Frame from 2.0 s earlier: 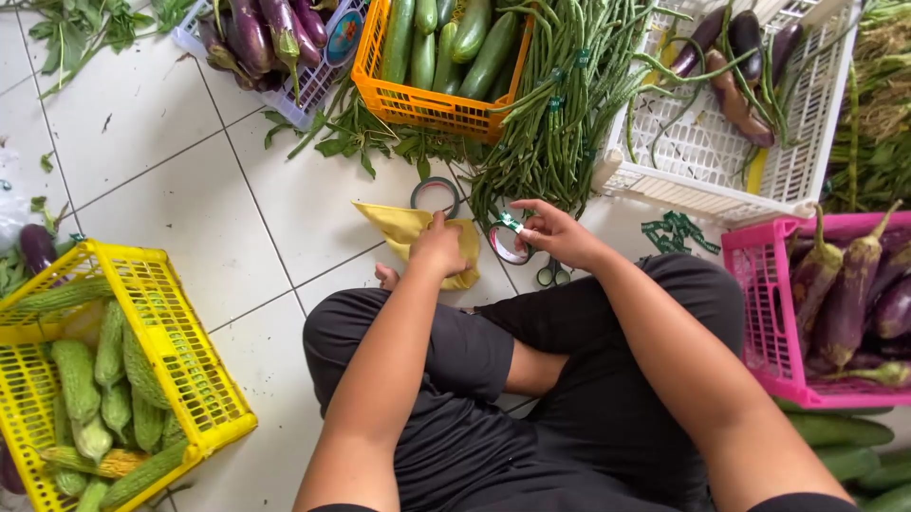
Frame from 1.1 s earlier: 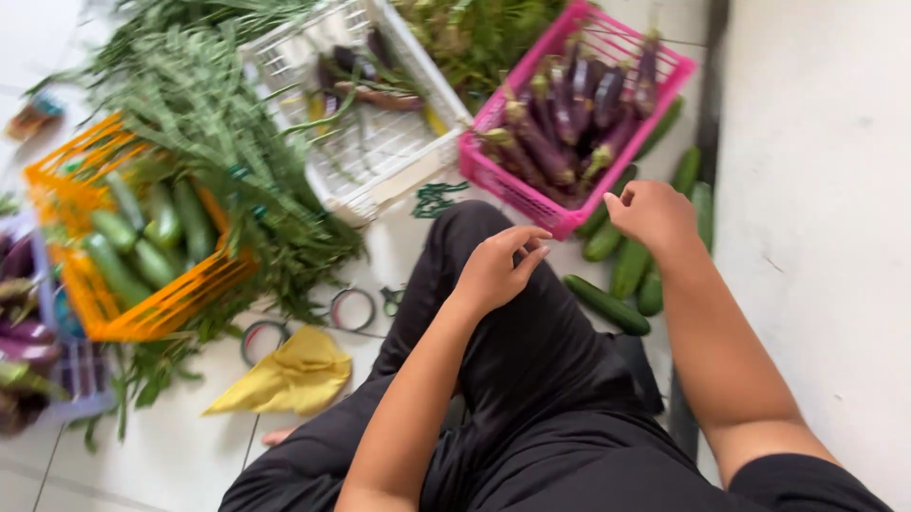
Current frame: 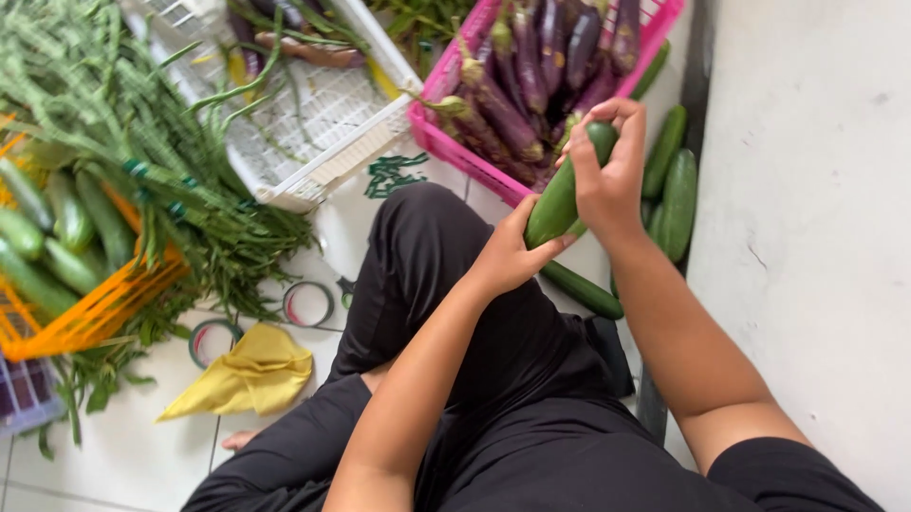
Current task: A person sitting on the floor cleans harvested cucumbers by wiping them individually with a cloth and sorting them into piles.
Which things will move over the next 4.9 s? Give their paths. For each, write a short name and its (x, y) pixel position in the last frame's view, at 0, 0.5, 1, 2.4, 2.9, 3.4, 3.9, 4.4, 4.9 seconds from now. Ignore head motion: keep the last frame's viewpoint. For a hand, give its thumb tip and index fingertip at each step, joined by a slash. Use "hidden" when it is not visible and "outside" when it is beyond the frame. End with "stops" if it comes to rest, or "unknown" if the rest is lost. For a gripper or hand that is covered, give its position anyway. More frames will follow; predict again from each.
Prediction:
green cucumber: (568, 185) (212, 335) (103, 461) (241, 362) (236, 392) (244, 374) (205, 355) (190, 374) (157, 391)
yellow cloth: (252, 375) (252, 375) (262, 389) (222, 354) (223, 389) (235, 364) (212, 305) (169, 352) (213, 357)
left hand: (567, 244)/(558, 208) (263, 376)/(220, 362) (137, 461)/(137, 459) outside unknown
right hand: (576, 124)/(596, 112) (306, 345)/(294, 344) (284, 403)/(278, 389) (207, 347)/(218, 336) (196, 387)/(216, 363) (210, 362)/(227, 343) (213, 331)/(201, 316) (181, 398)/(159, 354) (212, 390)/(207, 357)

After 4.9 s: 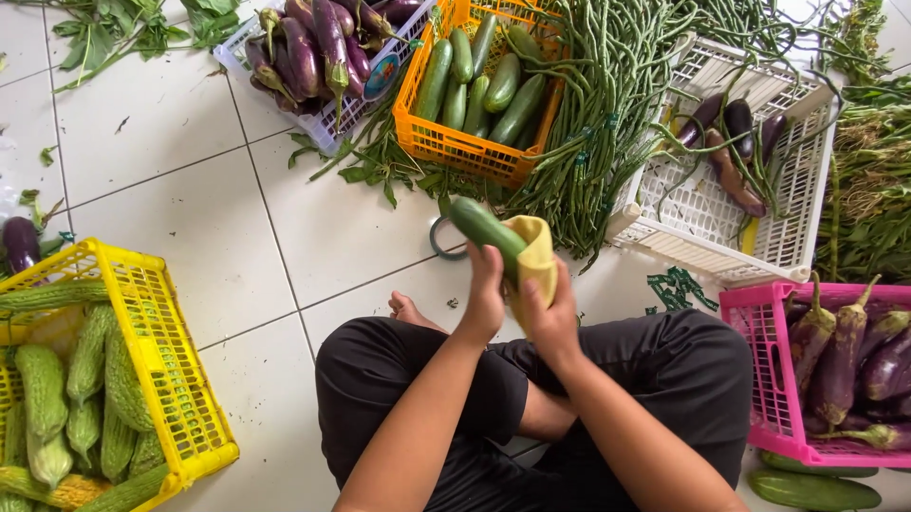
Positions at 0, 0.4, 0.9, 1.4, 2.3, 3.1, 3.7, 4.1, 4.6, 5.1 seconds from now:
green cucumber: (498, 242) (546, 262) (566, 273) (583, 287) (521, 264) (588, 331) (567, 480) (570, 426) (446, 407) (375, 306)
yellow cloth: (532, 260) (607, 250) (590, 232) (597, 238) (542, 266) (604, 290) (609, 416) (617, 404) (493, 377) (429, 306)
left hand: (497, 242)/(485, 215) (550, 282)/(505, 244) (573, 306)/(537, 284) (573, 321)/(558, 313) (543, 269)/(510, 239) (575, 379)/(561, 331) outside/(537, 456) (482, 442)/(446, 389) (364, 424)/(358, 396) (415, 318)/(421, 294)
right hand: (526, 282)/(534, 257) (617, 242)/(606, 247) (611, 236)/(609, 240) (641, 239)/(626, 236) (546, 266)/(523, 271) (635, 313)/(620, 295) (631, 481)/(604, 431) (644, 446)/(649, 408) (532, 409)/(506, 382) (414, 341)/(424, 294)

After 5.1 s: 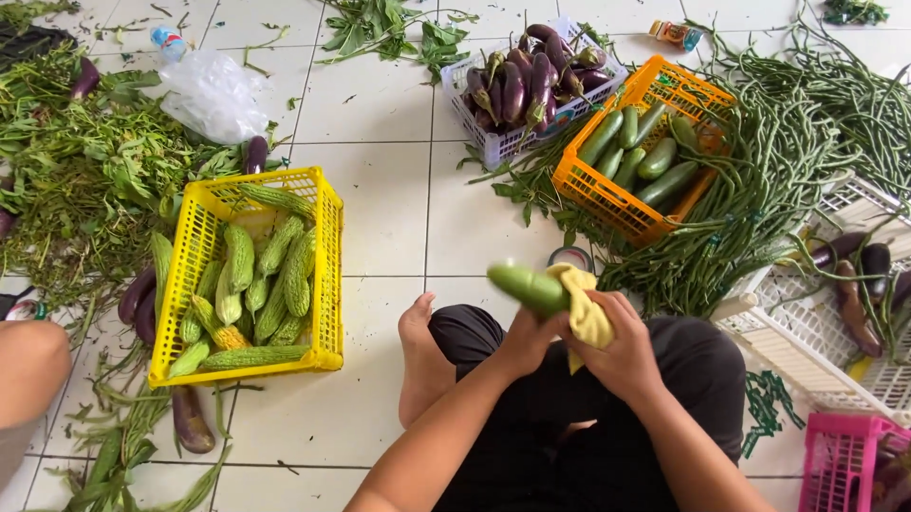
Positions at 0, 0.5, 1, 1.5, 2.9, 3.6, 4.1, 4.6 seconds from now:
green cucumber: (535, 292) (525, 224) (543, 210) (535, 232) (573, 229) (563, 234) (512, 192) (573, 266)
yellow cloth: (584, 307) (604, 185) (575, 181) (563, 187) (593, 189) (592, 184) (526, 217) (596, 223)
left hand: (568, 312)/(570, 298) (521, 211)/(524, 213) (535, 199)/(536, 195) (524, 208)/(537, 202) (591, 233)/(571, 205) (576, 221)/(568, 204) (494, 186)/(505, 178) (589, 274)/(587, 273)
right hand: (560, 329)/(582, 297) (621, 204)/(600, 207) (590, 199)/(568, 188) (551, 195)/(576, 170) (599, 199)/(613, 179) (579, 194)/(604, 168) (515, 232)/(531, 201) (645, 190)/(625, 218)

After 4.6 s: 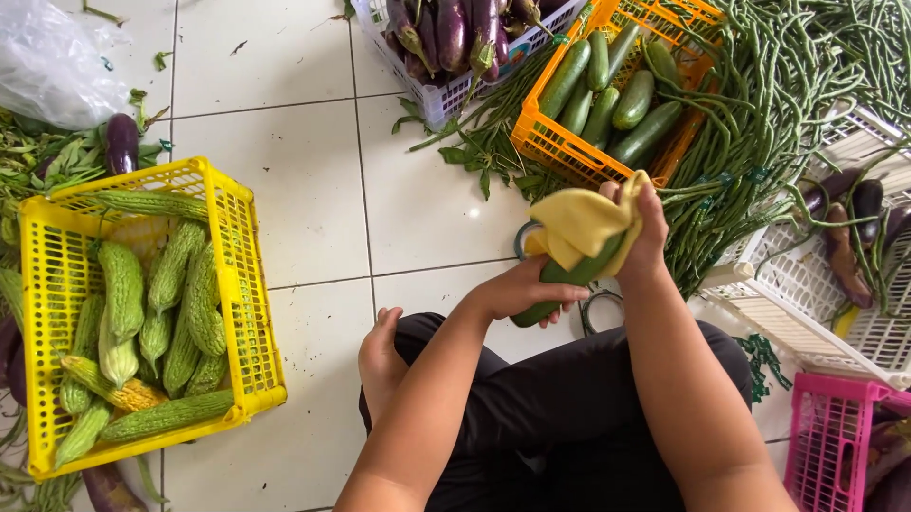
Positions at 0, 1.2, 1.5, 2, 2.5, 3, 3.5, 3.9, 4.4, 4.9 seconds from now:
green cucumber: (561, 280) (543, 257) (543, 266) (550, 259) (507, 216) (462, 172) (529, 231) (572, 249) (573, 262) (570, 256)
yellow cloth: (587, 223) (554, 215) (553, 221) (557, 216) (480, 166) (489, 191) (579, 201) (587, 193) (558, 195) (574, 193)
left hand: (582, 294)/(578, 283) (553, 281)/(542, 274) (570, 283)/(550, 285) (574, 283)/(553, 270) (471, 199)/(512, 185) (464, 195)/(478, 178) (510, 222)/(496, 220) (566, 273)/(544, 276) (576, 315)/(563, 305) (566, 297)/(563, 275)
right hand: (648, 182)/(621, 214) (561, 194)/(557, 209) (586, 184)/(577, 216) (591, 172)/(583, 204) (507, 214)/(505, 177) (496, 219)/(505, 194) (605, 177)/(596, 206) (631, 177)/(627, 192) (617, 199)/(598, 193) (609, 201)/(610, 182)

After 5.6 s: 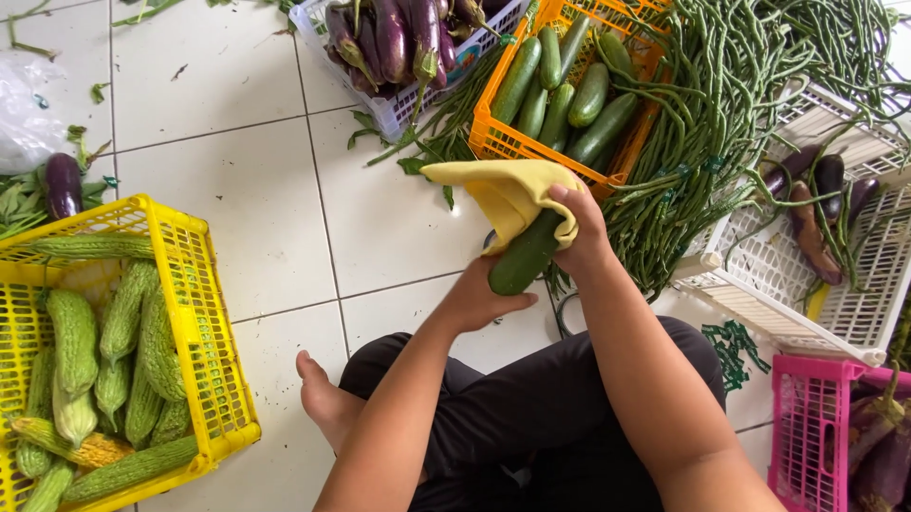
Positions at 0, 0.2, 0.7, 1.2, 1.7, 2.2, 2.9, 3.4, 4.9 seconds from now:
green cucumber: (525, 252) (515, 246) (528, 260) (530, 262) (513, 241) (485, 230) (445, 217) (431, 215) (499, 245)
yellow cloth: (512, 193) (519, 189) (520, 203) (532, 195) (539, 171) (459, 177) (496, 230) (493, 242) (502, 206)
left hand: (529, 299)/(521, 279) (516, 285)/(504, 266) (530, 302)/(522, 284) (525, 307)/(518, 296) (518, 272)/(503, 236) (494, 259)/(480, 221) (485, 226)/(455, 205) (412, 198)/(430, 187) (518, 251)/(506, 246)
right hand: (549, 180)/(544, 185) (532, 176)/(532, 186) (542, 189)/(547, 194) (557, 171)/(566, 185) (546, 159)/(542, 169) (467, 211)/(484, 161) (499, 187)/(497, 207) (499, 194)/(488, 211) (520, 184)/(527, 204)

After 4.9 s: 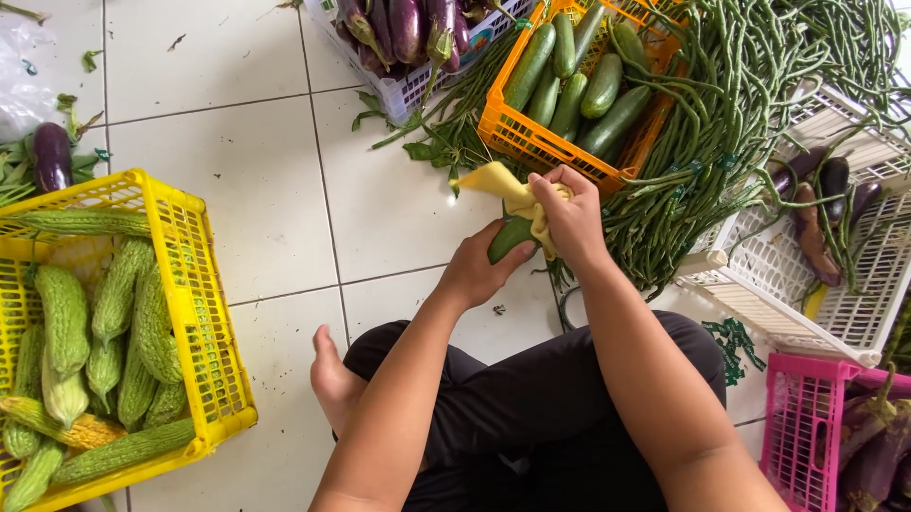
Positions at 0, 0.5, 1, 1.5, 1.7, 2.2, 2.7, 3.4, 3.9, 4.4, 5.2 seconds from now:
green cucumber: (511, 238) (503, 239) (505, 247) (414, 174) (437, 154) (534, 222) (522, 220) (518, 245) (518, 259) (472, 252) (491, 245)
yellow cloth: (517, 198) (504, 197) (497, 183) (427, 205) (438, 184) (566, 138) (556, 159) (544, 200) (570, 238) (515, 306) (536, 191)
left hand: (531, 245)/(517, 239) (519, 264)/(501, 248) (495, 216)/(520, 239) (379, 199)/(415, 172) (447, 194)/(454, 171) (556, 276)/(519, 194) (518, 250)/(500, 218) (514, 280)/(499, 259) (535, 293)/(485, 246) (495, 258)/(468, 226) (510, 251)/(492, 247)
right hand: (538, 176)/(542, 196) (522, 179)/(523, 198) (535, 166)/(524, 159) (446, 265)/(441, 195) (466, 225)/(469, 170) (563, 168)/(573, 152) (586, 149)/(578, 154) (543, 187)/(548, 185) (570, 212)/(568, 212) (513, 250)/(502, 270) (529, 213)/(521, 193)

